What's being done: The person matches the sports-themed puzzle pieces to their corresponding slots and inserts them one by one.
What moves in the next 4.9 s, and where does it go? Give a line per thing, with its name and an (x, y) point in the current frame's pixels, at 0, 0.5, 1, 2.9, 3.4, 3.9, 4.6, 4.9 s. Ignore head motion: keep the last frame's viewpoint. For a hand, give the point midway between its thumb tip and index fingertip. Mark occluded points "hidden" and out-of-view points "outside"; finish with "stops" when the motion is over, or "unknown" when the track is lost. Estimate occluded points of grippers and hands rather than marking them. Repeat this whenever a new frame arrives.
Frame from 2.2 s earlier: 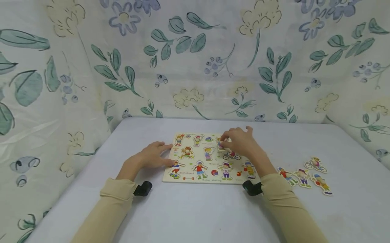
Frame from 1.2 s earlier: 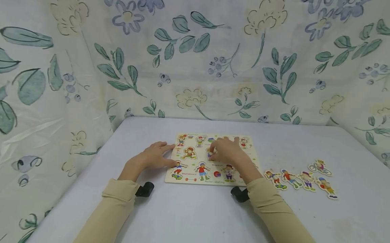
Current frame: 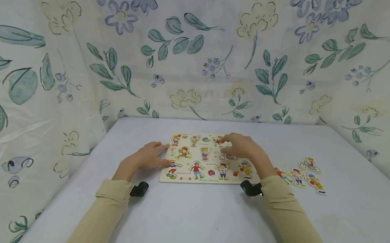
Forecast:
child on bicycle puzzle piece: (310, 165) (310, 165) hidden (310, 164) (309, 162) (306, 151) (281, 146) (268, 144)
right hand: (211, 147) (227, 144) (252, 146) (296, 163) (297, 160) (291, 150) (267, 146) (255, 144)

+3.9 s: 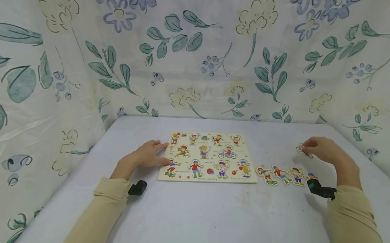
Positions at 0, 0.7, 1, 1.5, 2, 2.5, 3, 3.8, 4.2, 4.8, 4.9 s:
child on bicycle puzzle piece: (305, 150) (281, 144) (267, 143) (242, 142) (226, 152) stops
right hand: (291, 149) (267, 144) (254, 143) (231, 143) (216, 150) (215, 150) (216, 151) (215, 151) (216, 154) (236, 160) (240, 162)

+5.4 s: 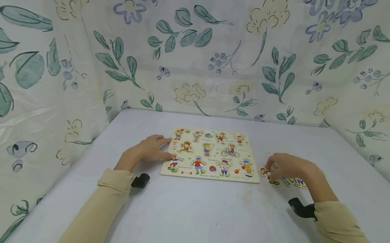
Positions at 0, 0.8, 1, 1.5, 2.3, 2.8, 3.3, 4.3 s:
child on green skateboard puzzle piece: (269, 175) (269, 175) (268, 174) (266, 167) (254, 160) (245, 161) (231, 158) (195, 157)
right hand: (256, 174) (256, 174) (256, 173) (252, 166) (242, 159) (234, 161) (222, 158) (184, 156)

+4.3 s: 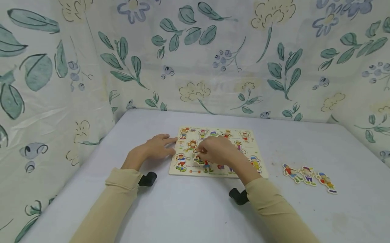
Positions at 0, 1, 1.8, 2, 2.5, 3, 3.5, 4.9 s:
child on green skateboard puzzle piece: (201, 155) (182, 161) stops
right hand: (190, 155) (172, 159) (174, 162) (177, 162) (187, 159) (207, 157) (235, 157) (274, 169)

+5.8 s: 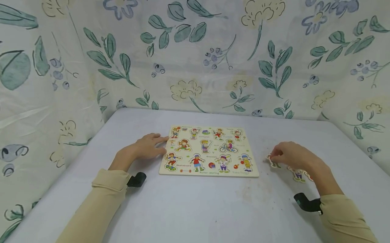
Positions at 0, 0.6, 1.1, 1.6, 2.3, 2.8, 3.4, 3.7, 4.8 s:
red-shirted roller skater puzzle piece: (275, 160) (267, 155) (261, 155) (244, 154) (206, 157) (198, 162) stops
right hand: (259, 160) (252, 156) (248, 156) (230, 154) (193, 158) (186, 163) (186, 164) (186, 164) (194, 159)

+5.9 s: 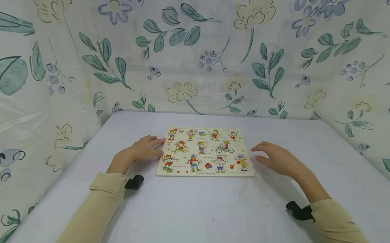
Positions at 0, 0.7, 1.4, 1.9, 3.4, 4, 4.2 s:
child in purple hat and trousers puzzle piece: (292, 170) (292, 170) (293, 170) (292, 170) (264, 163) (240, 159) (231, 158)
right hand: (243, 155) (261, 159) (276, 167) (278, 168) (251, 161) (226, 157) (218, 156)

